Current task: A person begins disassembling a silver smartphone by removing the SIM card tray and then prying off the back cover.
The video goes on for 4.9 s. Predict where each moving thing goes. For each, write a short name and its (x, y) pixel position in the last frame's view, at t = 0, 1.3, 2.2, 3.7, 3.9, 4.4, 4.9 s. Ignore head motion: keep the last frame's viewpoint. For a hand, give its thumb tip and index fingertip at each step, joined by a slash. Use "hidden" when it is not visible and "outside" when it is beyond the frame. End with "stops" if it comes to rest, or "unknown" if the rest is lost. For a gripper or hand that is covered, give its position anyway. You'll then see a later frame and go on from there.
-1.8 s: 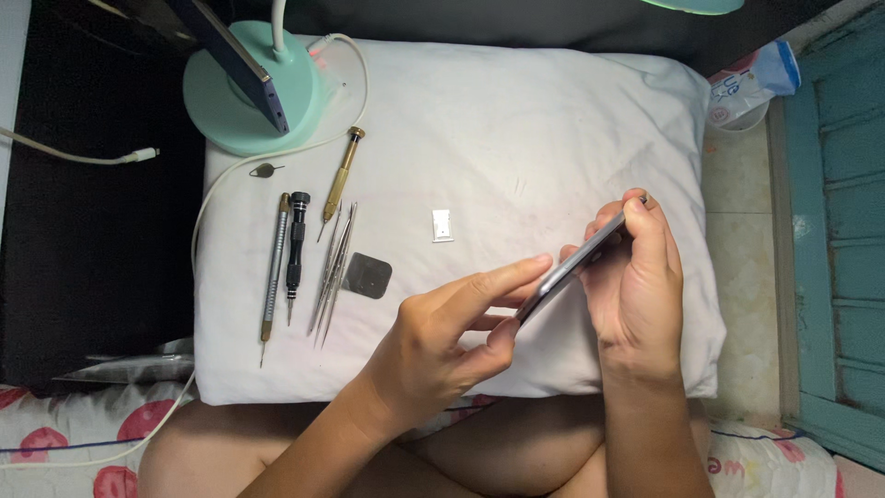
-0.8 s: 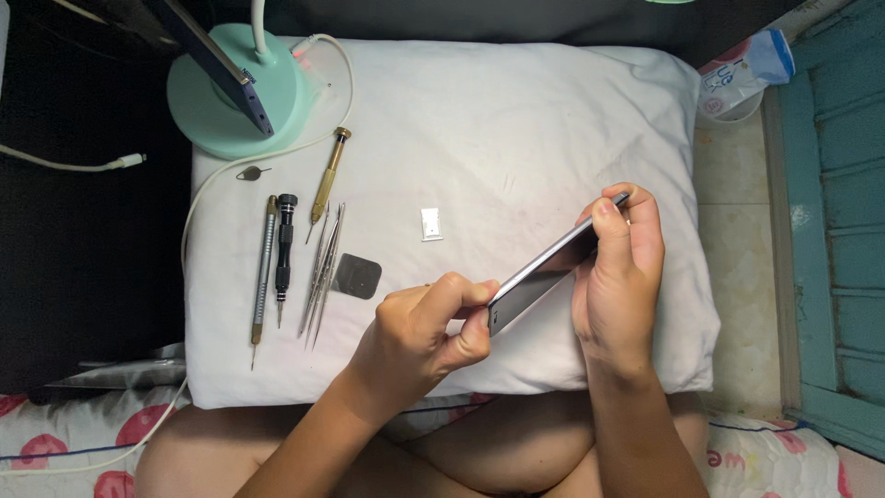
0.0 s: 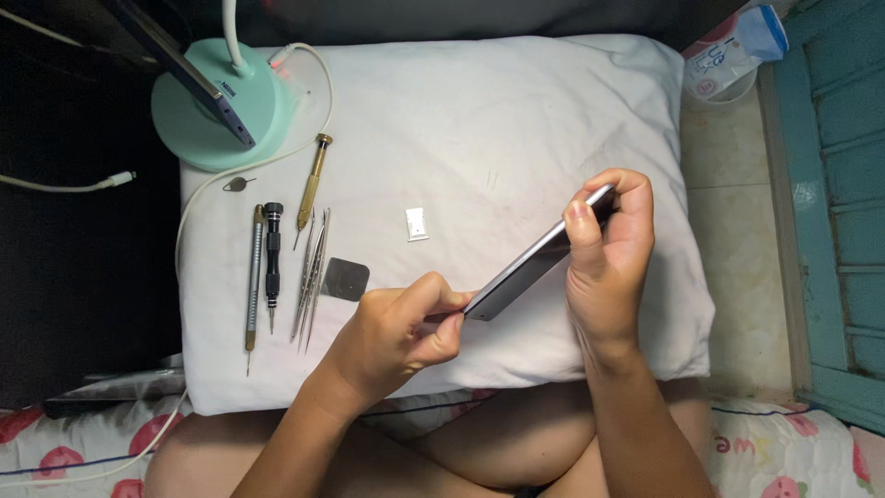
silver smartphone: (536, 257) (543, 270) (537, 251) (496, 258) (494, 259) (485, 270) (479, 272)
left hand: (464, 318)/(458, 319) (475, 310)/(502, 290) (473, 296)/(487, 274) (451, 287)/(454, 222) (448, 281)/(453, 217) (439, 272)/(444, 235) (429, 265)/(432, 251)
right hand: (576, 204)/(594, 196) (567, 275)/(554, 232) (487, 294)/(558, 202) (458, 299)/(526, 179) (457, 304)/(533, 182) (458, 328)/(515, 195) (459, 338)/(503, 195)

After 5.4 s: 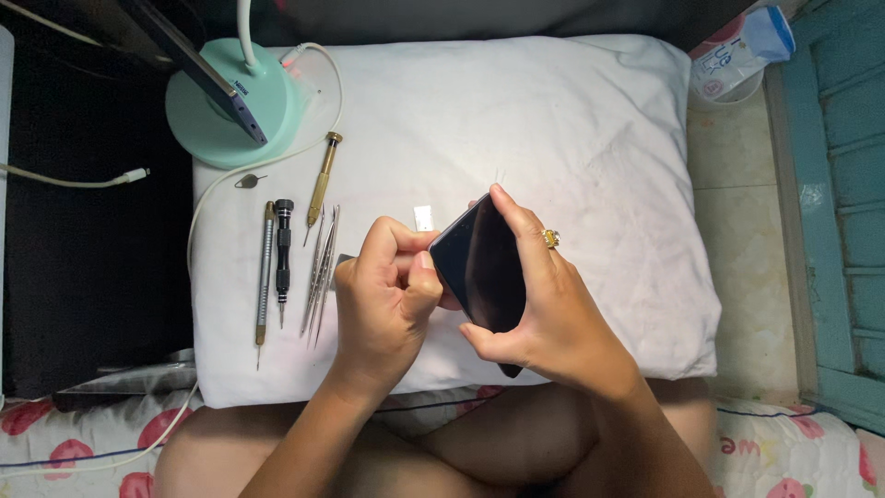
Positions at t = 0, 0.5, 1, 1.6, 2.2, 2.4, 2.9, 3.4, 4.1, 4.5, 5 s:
silver smartphone: (483, 271) (511, 268) (502, 270) (484, 269) (492, 270) (492, 277) (485, 291) (497, 279) (512, 265) (513, 268) (516, 259)
left hand: (426, 260)/(431, 261) (462, 290)/(471, 244) (458, 279)/(464, 242) (432, 266)/(444, 245) (438, 273)/(446, 269) (442, 290)/(444, 283) (440, 291)/(457, 253) (433, 278)/(447, 266) (444, 302)/(454, 292) (436, 322)/(435, 318) (433, 317)/(435, 314)
right hand: (467, 340)/(490, 199) (488, 325)/(514, 187) (478, 326)/(501, 190) (457, 324)/(504, 192) (477, 325)/(502, 196) (490, 326)/(497, 209) (497, 320)/(475, 238) (505, 311)/(476, 241) (514, 277)/(498, 231) (517, 250)/(481, 239) (521, 247)/(486, 231)

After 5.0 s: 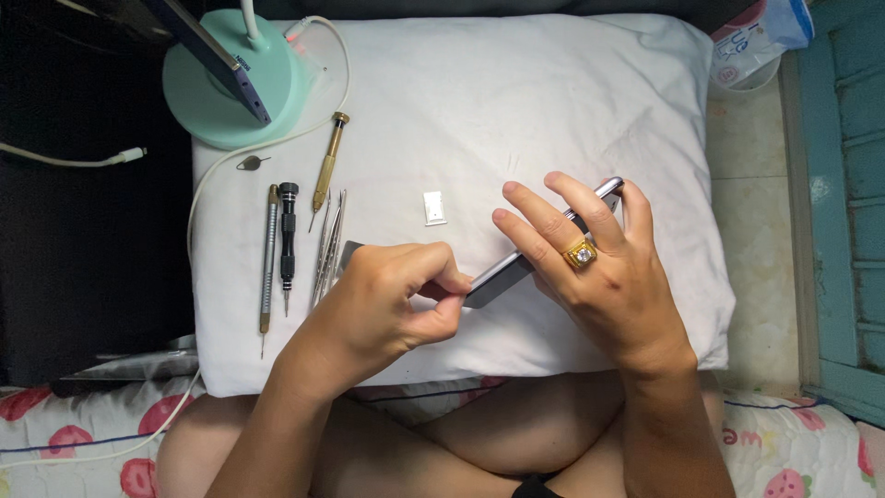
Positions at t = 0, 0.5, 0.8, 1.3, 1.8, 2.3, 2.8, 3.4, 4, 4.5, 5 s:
silver smartphone: (534, 249) (533, 250) (541, 242) (551, 233) (578, 234) (582, 243) (581, 254) (582, 258) (561, 260) (550, 277) (546, 279)
left hand: (446, 307)/(449, 304) (458, 295)/(452, 293) (470, 298)/(505, 272) (480, 300)/(512, 270) (502, 291)/(537, 278) (513, 285)/(541, 275) (540, 294)/(554, 275) (552, 328)/(566, 289) (527, 323)/(544, 283) (513, 348)/(521, 310) (517, 333)/(517, 315)
right hand: (538, 236)/(502, 219) (529, 239)/(494, 224) (516, 244)/(558, 189) (575, 240)/(606, 167) (594, 239)/(655, 209) (597, 254)/(658, 226) (579, 281)/(643, 255) (558, 294)/(643, 256) (513, 308)/(578, 289) (497, 337)/(544, 318) (500, 341)/(540, 323)

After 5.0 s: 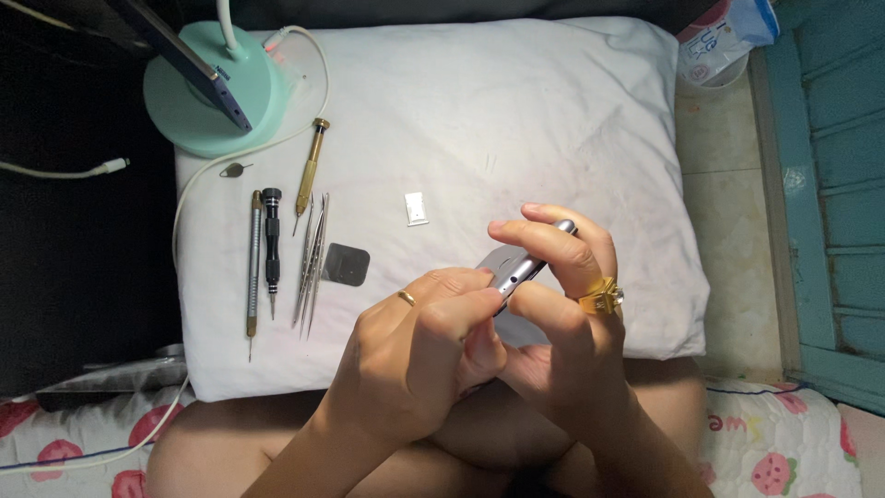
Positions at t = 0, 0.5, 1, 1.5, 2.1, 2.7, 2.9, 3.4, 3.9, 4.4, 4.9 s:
silver smartphone: (517, 271) (525, 260) (511, 265) (540, 257) (535, 255) (534, 269) (531, 270) (532, 261) (528, 270) (524, 270) (540, 251)
left hand: (493, 323)/(491, 306) (505, 331)/(507, 305) (508, 330)/(531, 304) (513, 313)/(535, 288) (481, 301)/(511, 274) (500, 316)/(505, 290) (501, 320)/(503, 288) (502, 324)/(514, 284) (498, 342)/(512, 300) (499, 326)/(520, 293) (511, 305)/(540, 280)
right hand: (476, 331)/(514, 313) (476, 323)/(575, 244) (495, 290)/(533, 254) (525, 286)/(591, 249) (574, 257)/(563, 209) (519, 316)/(542, 239) (510, 310)/(530, 253) (480, 298)/(551, 301) (470, 339)/(516, 323) (467, 336)/(525, 303) (522, 298)/(549, 288)

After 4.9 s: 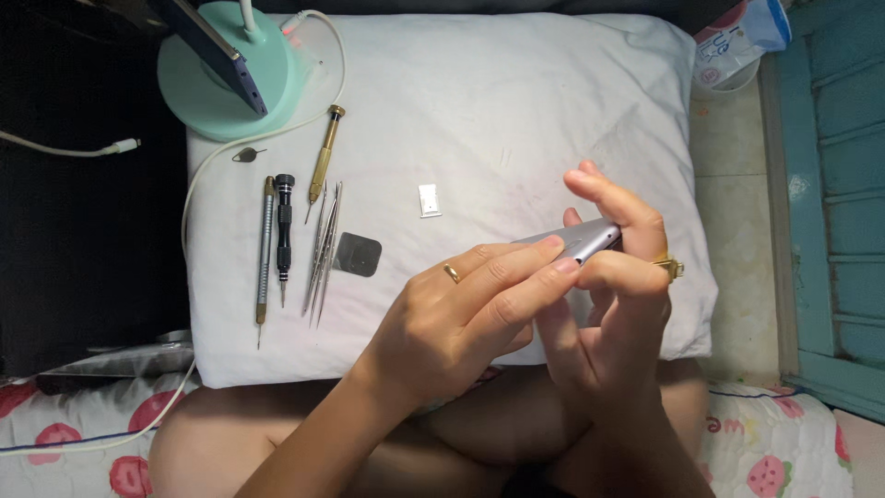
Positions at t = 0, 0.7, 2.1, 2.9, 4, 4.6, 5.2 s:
silver smartphone: (567, 245) (578, 245) (567, 242) (580, 213) (519, 243) (519, 256) (555, 240)
left hand: (532, 299)/(567, 274) (528, 287)/(559, 261) (529, 285)/(535, 262) (484, 275)/(514, 246) (393, 276)/(408, 257) (474, 320)/(473, 228) (523, 313)/(529, 229)
right hand: (548, 291)/(575, 282) (603, 275)/(639, 260) (593, 307)/(683, 232) (654, 221)/(670, 187) (537, 243)/(549, 186) (519, 308)/(504, 215) (541, 267)/(588, 126)

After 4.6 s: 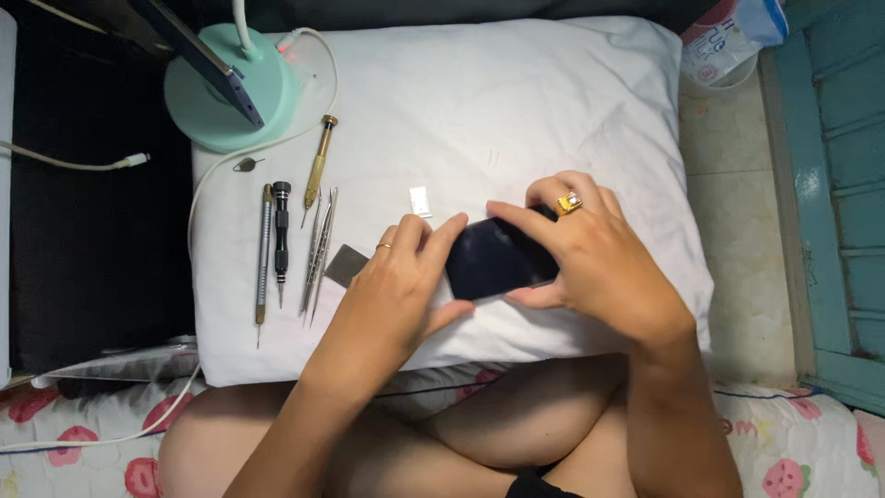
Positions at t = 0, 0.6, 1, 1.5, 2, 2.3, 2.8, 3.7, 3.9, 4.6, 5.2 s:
silver smartphone: (509, 253) (539, 234) (545, 218) (550, 220) (563, 222) (568, 230) (570, 227) (567, 218) (566, 219) (524, 216) (549, 218)
left hand: (467, 317)/(462, 226) (508, 306)/(511, 224) (479, 292)/(534, 221) (476, 297)/(525, 234) (494, 312)/(527, 245) (499, 295)/(531, 251) (512, 298)/(539, 242) (497, 293)/(534, 266) (497, 286)/(528, 269) (463, 272)/(476, 213) (522, 272)/(543, 195)
right hand: (512, 305)/(493, 213) (527, 261)/(566, 122) (529, 231)/(572, 145) (530, 238)/(568, 152) (554, 264)/(577, 165) (572, 268)/(582, 188) (567, 257)/(588, 192) (589, 232)/(596, 181) (589, 231)/(598, 183) (531, 220)/(558, 169) (496, 236)/(545, 160)

